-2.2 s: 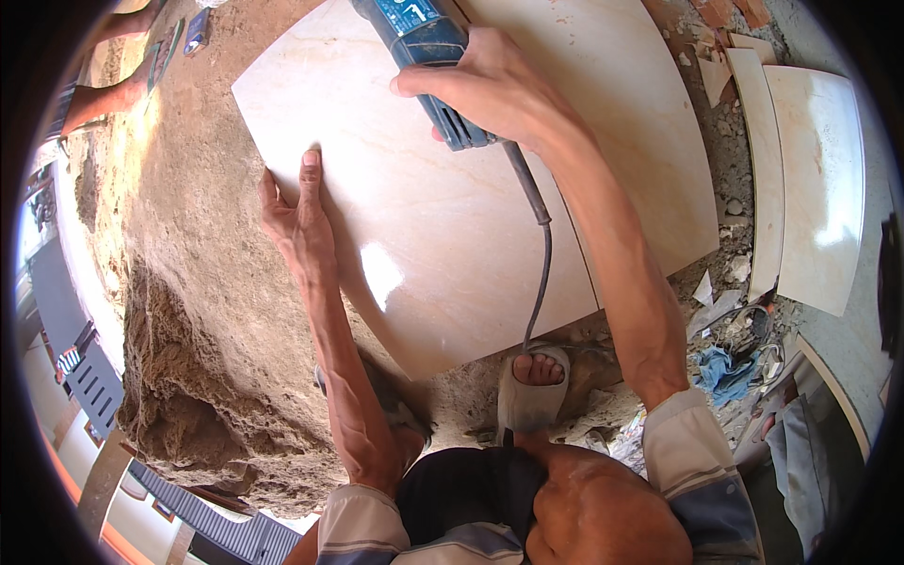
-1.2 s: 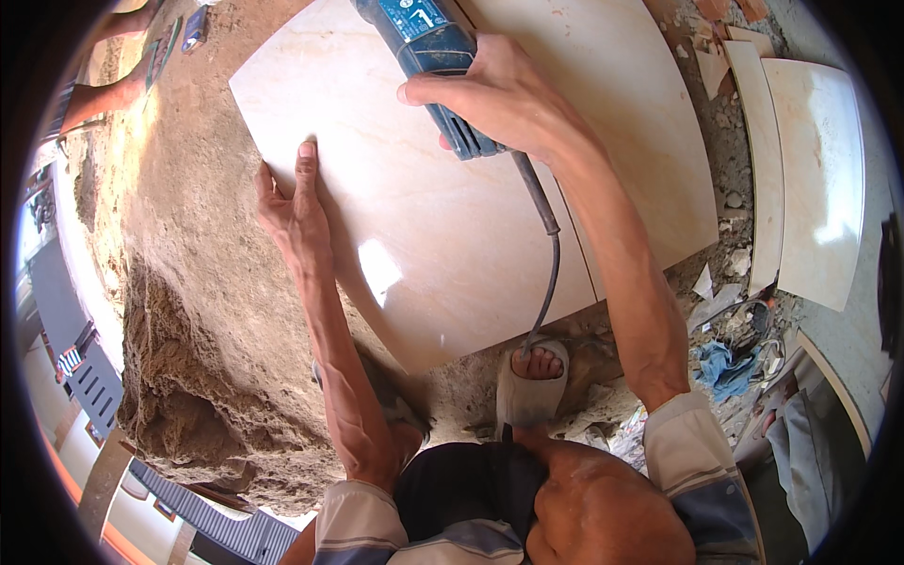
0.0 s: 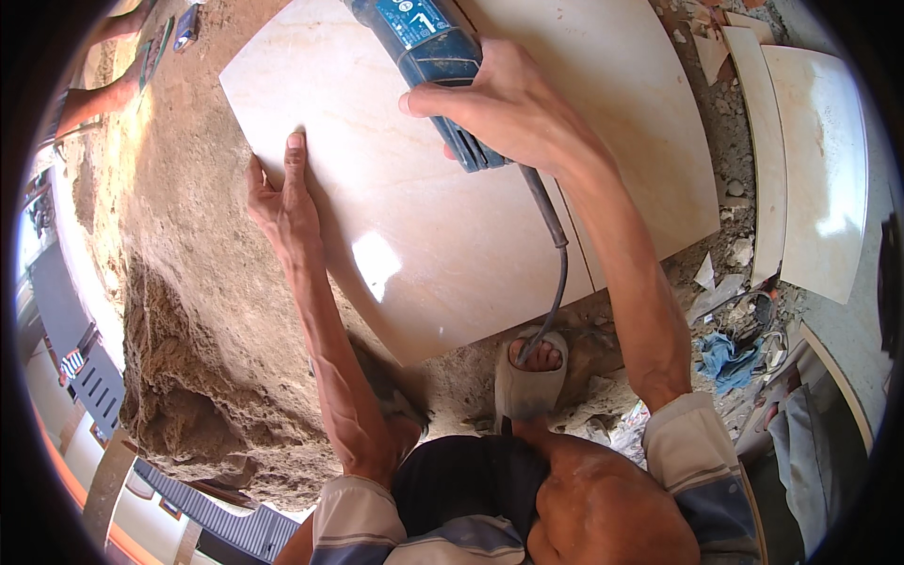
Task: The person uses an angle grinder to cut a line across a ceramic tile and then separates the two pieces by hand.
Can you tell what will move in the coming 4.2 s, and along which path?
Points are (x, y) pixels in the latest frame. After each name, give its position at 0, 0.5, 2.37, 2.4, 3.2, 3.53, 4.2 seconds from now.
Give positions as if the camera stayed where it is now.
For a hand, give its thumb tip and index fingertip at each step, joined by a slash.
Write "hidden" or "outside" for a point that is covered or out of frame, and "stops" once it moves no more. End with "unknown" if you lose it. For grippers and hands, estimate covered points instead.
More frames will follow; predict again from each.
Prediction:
blue angle grinder: (431, 56) (435, 59) (452, 85) (451, 86) (457, 95) (459, 96) (462, 104)
right hand: (417, 113)/(450, 117) (419, 118)/(452, 120) (435, 148)/(461, 140) (436, 148)/(464, 143) (445, 163)/(480, 168) (447, 164)/(479, 166) (451, 171)/(480, 169)

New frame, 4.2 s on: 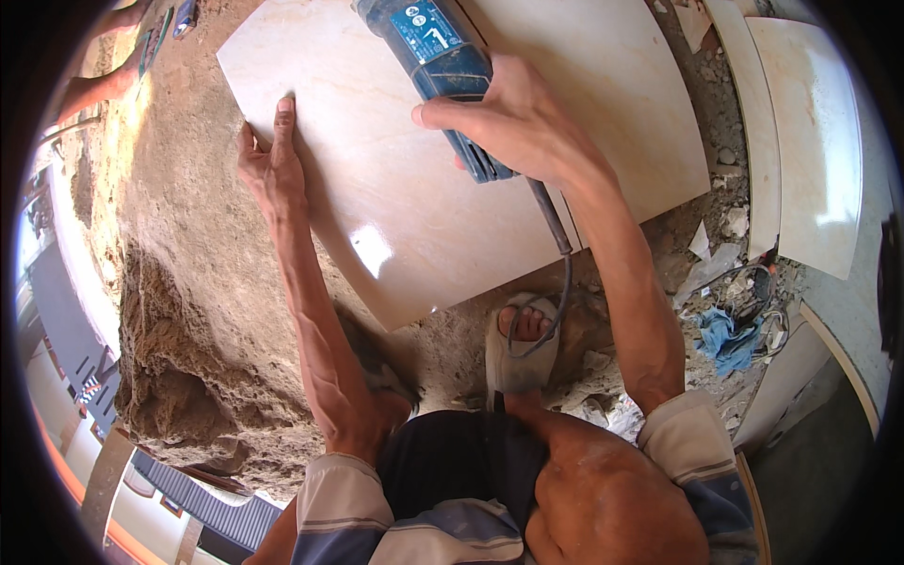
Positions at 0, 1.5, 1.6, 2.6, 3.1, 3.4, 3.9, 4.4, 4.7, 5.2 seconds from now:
blue angle grinder: (441, 62) (455, 79) (455, 80) (463, 91) (466, 93) (470, 99) (472, 104) (477, 116) (477, 116) (483, 128)
left hand: (296, 99)/(269, 118) (292, 99)/(264, 121) (292, 99)/(266, 120) (293, 99)/(257, 122) stops
right hand: (430, 123)/(461, 124) (444, 147)/(473, 152) (444, 148)/(473, 152) (453, 159)/(483, 162) (455, 167)/(485, 168) (458, 172)/(488, 173) (462, 174)/(490, 176) (463, 189)/(490, 177) (467, 189)/(498, 191) (477, 201)/(499, 194)

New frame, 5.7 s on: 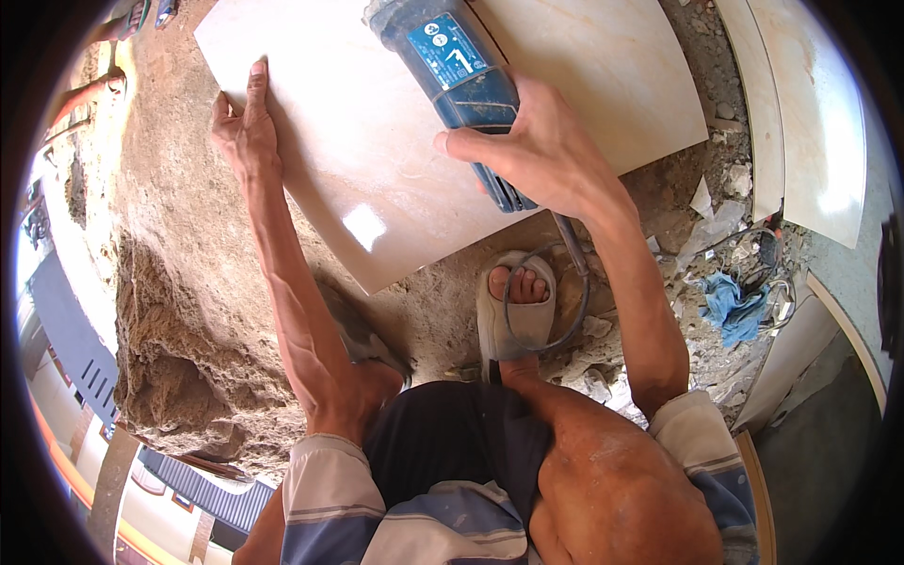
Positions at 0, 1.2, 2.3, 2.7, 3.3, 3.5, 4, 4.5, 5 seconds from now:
blue angle grinder: (458, 72) (468, 91) (477, 102) (489, 124) (485, 116) (492, 130) (494, 134) (498, 138) (505, 152)
left hand: (268, 66)/(237, 94) (268, 65)/(238, 92) (270, 63)/(222, 96) (269, 62)/(222, 97) (270, 64)/(222, 99) (269, 65)/(219, 100) (272, 64)/(223, 101) stops
right hand: (455, 149)/(479, 139) (468, 175)/(487, 146) (475, 190)/(493, 154) (488, 210)/(504, 167) (483, 205)/(501, 170) (488, 217)/(507, 177) (491, 223)/(510, 179) (494, 227)/(512, 179) (503, 248)/(518, 198)

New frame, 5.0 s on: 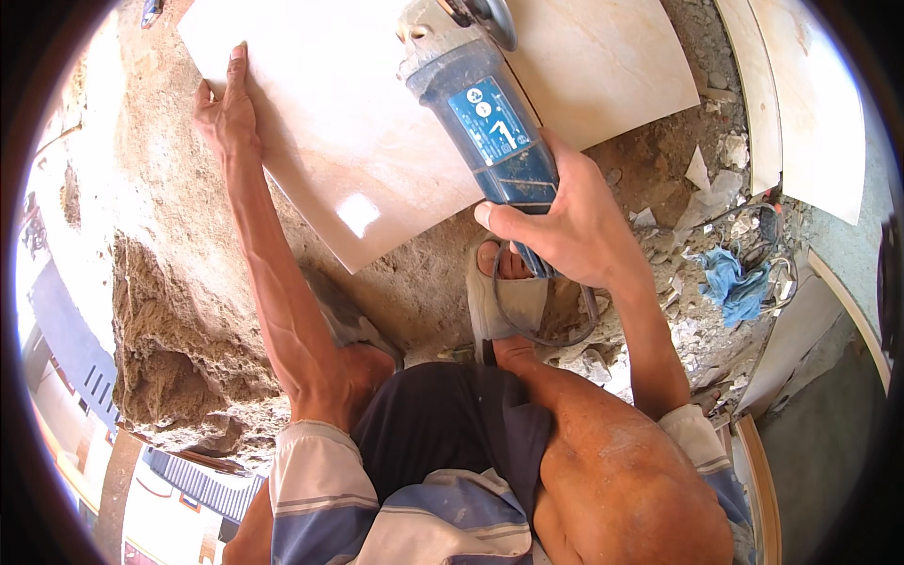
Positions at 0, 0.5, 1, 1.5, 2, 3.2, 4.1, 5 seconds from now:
blue angle grinder: (486, 117) (484, 113) (501, 144) (500, 140) (508, 151) (513, 162) (515, 166) (521, 181)
right hand: (486, 214)/(502, 165) (483, 208)/(501, 160) (501, 240)/(515, 188) (498, 235)/(512, 185) (509, 248)/(523, 192) (511, 260)/(524, 212) (516, 261)/(527, 211) (523, 274)/(537, 217)

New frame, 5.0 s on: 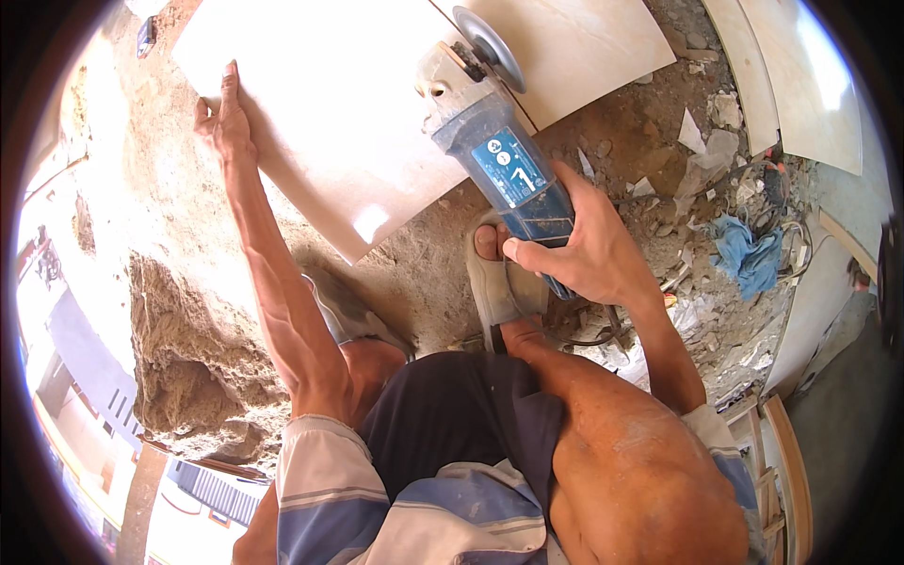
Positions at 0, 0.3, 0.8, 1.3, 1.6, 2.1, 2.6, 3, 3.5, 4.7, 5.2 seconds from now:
blue angle grinder: (501, 155) (521, 178) (516, 173) (514, 173) (511, 169) (526, 187) (535, 201) (541, 212) (543, 212) (523, 194) (505, 164)
left hand: (241, 65)/(207, 104) (243, 64)/(208, 102) (241, 65)/(208, 103) (238, 65)/(212, 99) (239, 64)/(209, 100) (242, 63)/(206, 103) (242, 63)/(207, 102) (241, 63)/(208, 101) (241, 62)/(209, 99) (235, 68)/(232, 84) (238, 68)/(228, 87)
right hand: (511, 246)/(524, 191) (529, 268)/(540, 205) (526, 263)/(535, 205) (525, 263)/(534, 208) (522, 257)/(530, 199) (535, 275)/(548, 217) (542, 288)/(552, 228) (548, 297)/(559, 238) (550, 297)/(561, 240) (538, 289)/(556, 222) (511, 262)/(528, 205)

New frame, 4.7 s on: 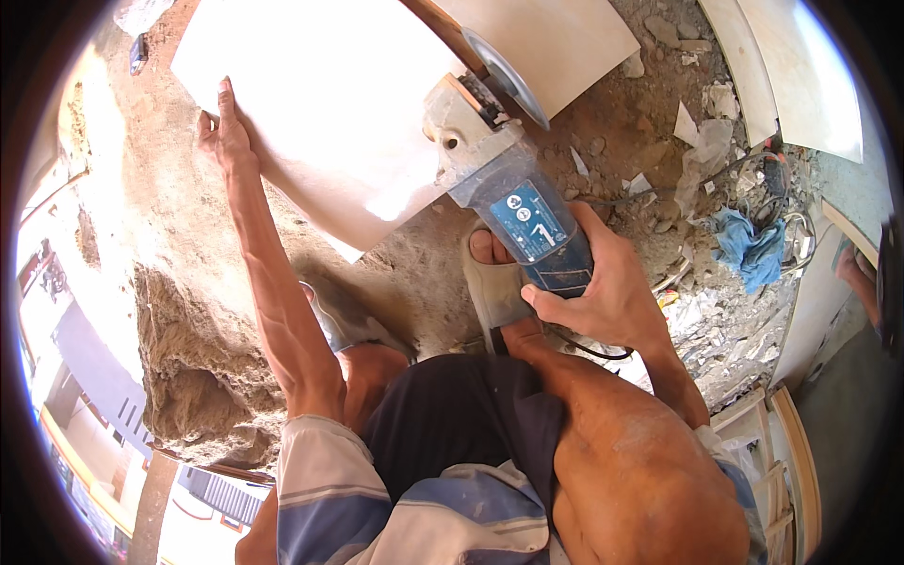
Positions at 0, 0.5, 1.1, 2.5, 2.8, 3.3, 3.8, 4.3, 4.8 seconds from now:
blue angle grinder: (514, 198) (494, 168) (480, 153) (502, 184) (508, 190) (517, 200) (525, 209) (558, 238) (583, 133)
large cream ceramic tile: (339, 99) (341, 107) (358, 112) (358, 113) (359, 113) (360, 112) (363, 111) (359, 86) (308, 58)
left hand: (230, 82)/(228, 97) (233, 81)/(225, 100) (238, 78)/(212, 115) (236, 75)/(214, 111) (236, 76)/(213, 111) (240, 78)/(218, 111) (235, 79)/(220, 107) (240, 84)/(214, 120) (242, 93)/(245, 97)
right hand: (531, 292)/(549, 224) (503, 266)/(520, 208) (488, 248)/(506, 191) (510, 275)/(530, 217) (516, 281)/(536, 221) (523, 290)/(543, 231) (528, 296)/(548, 243) (553, 329)/(571, 266) (543, 280)/(580, 201)

